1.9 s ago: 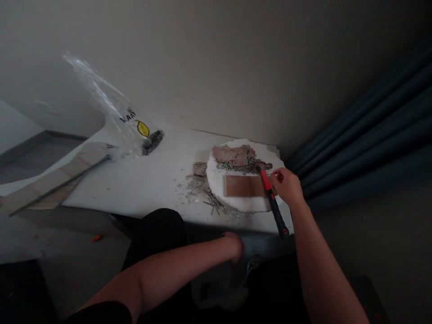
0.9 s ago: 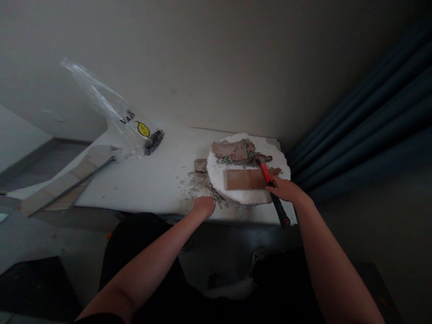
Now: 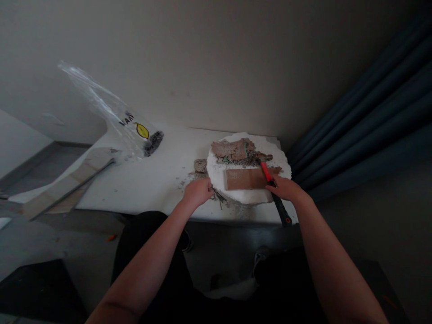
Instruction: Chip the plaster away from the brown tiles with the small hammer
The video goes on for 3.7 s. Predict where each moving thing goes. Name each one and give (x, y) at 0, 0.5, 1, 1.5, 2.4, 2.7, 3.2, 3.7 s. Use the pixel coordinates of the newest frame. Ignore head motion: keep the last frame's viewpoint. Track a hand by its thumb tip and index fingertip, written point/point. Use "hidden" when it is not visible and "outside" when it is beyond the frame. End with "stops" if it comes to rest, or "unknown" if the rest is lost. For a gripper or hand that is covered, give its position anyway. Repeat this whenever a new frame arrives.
small hammer with red and black handle: (273, 186) (273, 186) (273, 186) (273, 186) (273, 186) (273, 186) (273, 184) (259, 184)
thin metal nail: hidden (238, 180) (228, 173) (227, 173) (228, 172) (228, 172) (228, 175) (227, 175)
left hand: (210, 191)/(209, 189) (239, 181)/(240, 182) (231, 174)/(231, 174) (228, 175)/(227, 176) stops
right hand: (266, 187)/(269, 179) (267, 186)/(269, 180) (269, 187)/(271, 183) (268, 187)/(270, 181) (267, 187)/(270, 180) (267, 188)/(270, 180) (268, 186)/(272, 174) (257, 192)/(256, 177)

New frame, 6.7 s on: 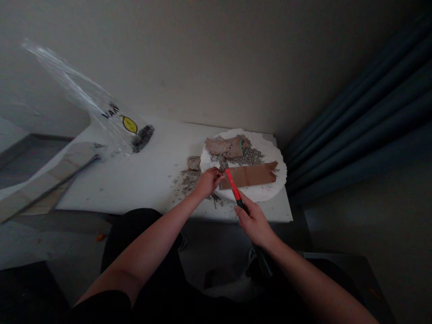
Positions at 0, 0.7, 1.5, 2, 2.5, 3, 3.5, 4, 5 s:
small hammer with red and black handle: (238, 198) (240, 198) (239, 201) (238, 203) (240, 202) (241, 201) (263, 188) (261, 190) (260, 191)
left hand: (224, 177)/(222, 179) (225, 177)/(223, 178) (224, 181)/(221, 172) (225, 186)/(223, 174) (225, 186)/(223, 172) (225, 185)/(222, 172) (201, 188)/(201, 189) (207, 198)/(207, 198) (208, 176)/(207, 177)

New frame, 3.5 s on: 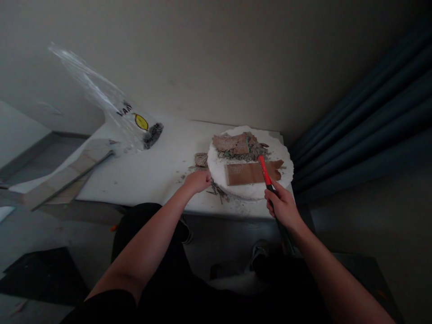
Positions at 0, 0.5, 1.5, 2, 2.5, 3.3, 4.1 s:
thin metal nail: hidden hidden (212, 170) (231, 169) stops
left hand: (208, 183)/(208, 184) (213, 194)/(213, 193) (215, 171)/(214, 172) (232, 171)/(233, 171) stops

